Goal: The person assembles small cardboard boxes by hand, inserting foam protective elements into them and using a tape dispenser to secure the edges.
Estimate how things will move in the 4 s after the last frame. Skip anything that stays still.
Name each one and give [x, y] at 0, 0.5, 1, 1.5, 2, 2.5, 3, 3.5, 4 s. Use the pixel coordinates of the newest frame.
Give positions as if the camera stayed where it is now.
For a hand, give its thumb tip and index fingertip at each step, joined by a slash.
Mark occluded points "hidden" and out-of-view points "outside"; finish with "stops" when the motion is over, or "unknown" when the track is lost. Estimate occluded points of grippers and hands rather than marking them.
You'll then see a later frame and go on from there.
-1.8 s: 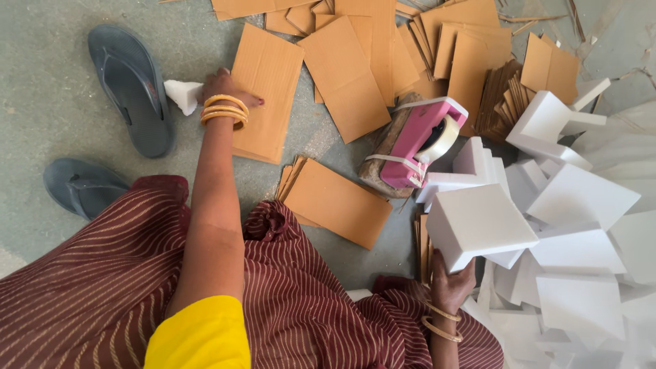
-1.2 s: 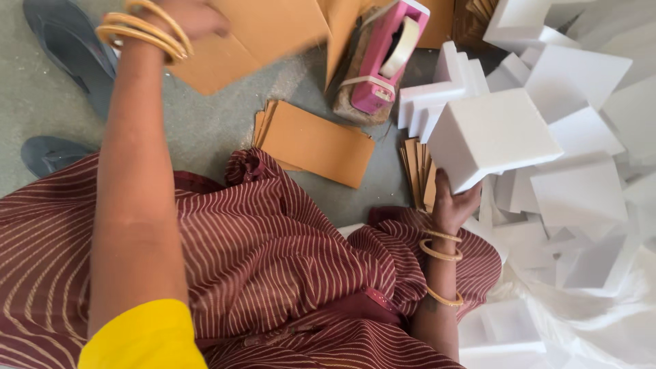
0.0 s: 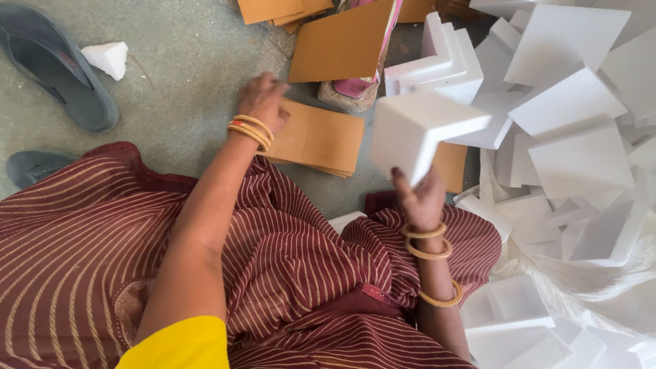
white L-shaped foam corner: [420, 130] [329, 128] [318, 132] [324, 134] [324, 149] [332, 129] [320, 137] [324, 138] [327, 133]
stack of brown cardboard sheets: [313, 136] [279, 119] stops
creased brown cardboard sheet: [313, 133] [287, 119] [281, 120] [304, 106] [309, 121] [320, 117] [309, 131] [355, 124] hidden
left hand: [284, 116]/[281, 86] [260, 118]/[239, 92] [259, 118]/[247, 94] [322, 122]/[300, 100] [303, 162]/[297, 121] [311, 164]/[308, 122] [307, 173]/[292, 138] [311, 135]/[296, 113] [314, 123]/[304, 94]
right hand: [396, 171]/[408, 160] [329, 173]/[330, 138] [337, 174]/[306, 149] [322, 188]/[307, 151] [331, 155]/[355, 124] [348, 146]/[364, 120] [342, 151]/[352, 127] [334, 132]/[343, 114] [423, 127]/[439, 121]

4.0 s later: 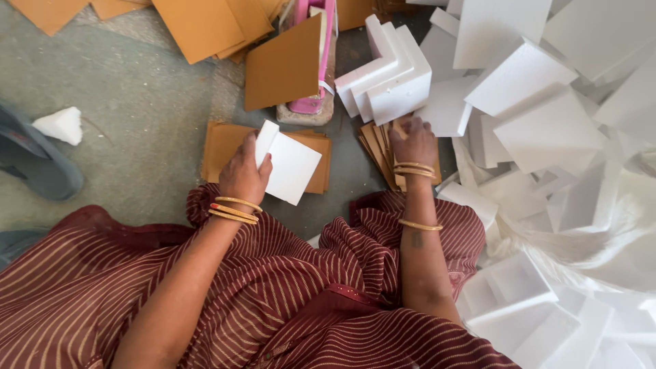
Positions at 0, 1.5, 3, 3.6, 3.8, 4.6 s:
white L-shaped foam corner: [286, 163] [281, 163] [282, 166] [279, 178] [275, 185] [293, 147]
folded brown cardboard liner: [422, 164] [383, 125] [375, 147] [314, 189] [313, 199] [287, 194]
left hand: [270, 156]/[254, 130] [265, 159]/[245, 133] [278, 158]/[255, 130] [275, 168]/[264, 136] [278, 164]/[285, 141] [296, 155]/[296, 138]
right hand: [386, 133]/[402, 124] [365, 147]/[411, 110] [404, 156]/[408, 158] [336, 180]/[325, 172] [330, 186]/[316, 179] [306, 175]/[297, 161]

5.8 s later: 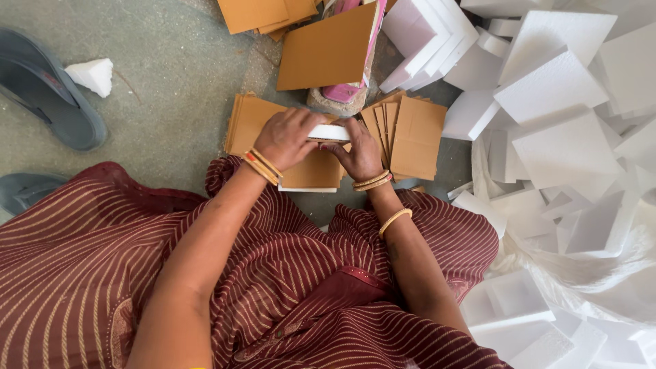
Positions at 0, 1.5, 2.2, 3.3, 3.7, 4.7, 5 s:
white L-shaped foam corner: [325, 135] [330, 134] [332, 139] [336, 129] [336, 127] [341, 132] [338, 146]
flat brown cardboard sheet: [326, 49] [326, 49] [333, 44] [170, 21] stops
folded brown cardboard liner: [312, 167] [317, 165] [320, 166] [318, 162] [317, 162] [326, 164] [325, 164]
left hand: [314, 147]/[316, 119] [313, 141]/[309, 120] [314, 144]/[312, 125] [315, 136]/[316, 117] [319, 135]/[318, 116] [311, 128]/[322, 119] [310, 137]/[324, 122]
right hand: [323, 148]/[336, 126] [336, 146]/[350, 129] [362, 44]/[371, 55] [343, 148]/[343, 150] [336, 142]/[335, 147] [348, 98]/[367, 69] [341, 127]/[360, 91]

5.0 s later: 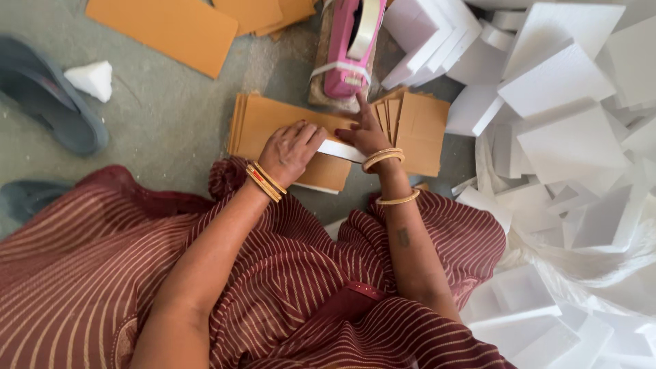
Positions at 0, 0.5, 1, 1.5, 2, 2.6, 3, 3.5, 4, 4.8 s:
white L-shaped foam corner: [336, 152] [331, 132] [331, 136] [336, 124] [338, 142] [347, 144] [346, 142] [342, 136] [342, 133] [345, 140]
folded brown cardboard liner: [324, 171] [319, 163] [316, 165] [323, 142] [325, 173] [330, 174] [331, 176] [322, 168] [328, 170] [328, 170]
left hand: [307, 146]/[319, 130] [301, 136]/[311, 116] [307, 137]/[312, 120] [307, 161]/[293, 160] [304, 161]/[292, 135] [324, 150]/[331, 122] [330, 151]/[338, 115] [313, 138]/[323, 113] [329, 143]/[320, 109] [325, 141]/[327, 115]
right hand: [340, 131]/[358, 94] [357, 136]/[365, 111] [324, 149]/[352, 121] [350, 170]/[376, 142] [347, 162]/[345, 127] [347, 159]/[360, 134] [348, 156]/[359, 135] [350, 152]/[361, 138] [343, 155]/[362, 130] [344, 151]/[355, 133]

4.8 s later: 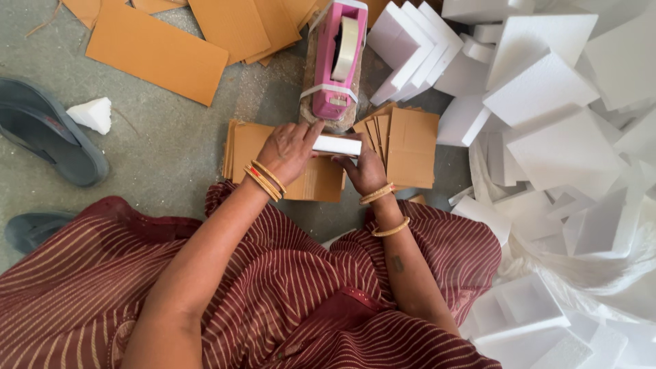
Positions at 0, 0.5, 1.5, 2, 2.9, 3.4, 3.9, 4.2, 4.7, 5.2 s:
white L-shaped foam corner: [334, 147] [333, 145] [336, 140] [336, 144] [336, 170] [327, 134] [336, 150] [343, 151] [338, 142] [337, 140]
creased brown cardboard sheet: hidden hidden hidden hidden [330, 155] [336, 151] [343, 147] [348, 144] hidden hidden
folded brown cardboard liner: [319, 177] [319, 176] [316, 176] [321, 177] [322, 190] [339, 163] [343, 163] [344, 160] [347, 155] [346, 150]
left hand: [314, 149]/[315, 124] [311, 148]/[314, 131] [312, 146]/[316, 129] [305, 148]/[314, 131] [310, 165]/[319, 151] [305, 159]/[292, 141] [330, 165]/[326, 119] [327, 156]/[325, 123] [325, 150]/[319, 121] [323, 147]/[319, 119]
right hand: [334, 157]/[344, 139] [351, 84]/[346, 91] [333, 156]/[353, 150] [339, 115]/[355, 84] [338, 151]/[354, 125] [354, 164]/[358, 152] [344, 169]/[352, 143] [352, 157]/[357, 135] [353, 111]/[353, 117] [335, 151]/[333, 156]

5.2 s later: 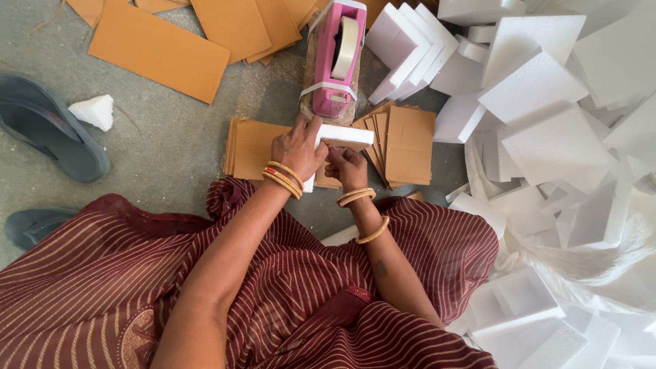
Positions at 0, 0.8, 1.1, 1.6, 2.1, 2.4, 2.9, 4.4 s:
white L-shaped foam corner: [334, 136] [337, 143] [334, 144] [341, 163] [330, 149] [327, 146] [327, 157] hidden
creased brown cardboard sheet: hidden [340, 132] [333, 133] [327, 141] hidden hidden hidden hidden
folded brown cardboard liner: [342, 147] hidden hidden hidden [323, 170] [330, 164] [328, 157] hidden
left hand: [321, 143]/[316, 115] [318, 150]/[315, 125] [318, 150]/[316, 128] [322, 162]/[326, 141] [321, 153]/[316, 134] [318, 144]/[312, 129] [304, 141]/[306, 123] [280, 160]/[264, 128]
right hand: [332, 148]/[330, 153] [355, 116]/[362, 94] [337, 108]/[349, 82] [339, 142]/[358, 111] [367, 139]/[371, 125] [336, 153]/[385, 103] [364, 158]/[373, 129] [499, 79]/[582, 36]

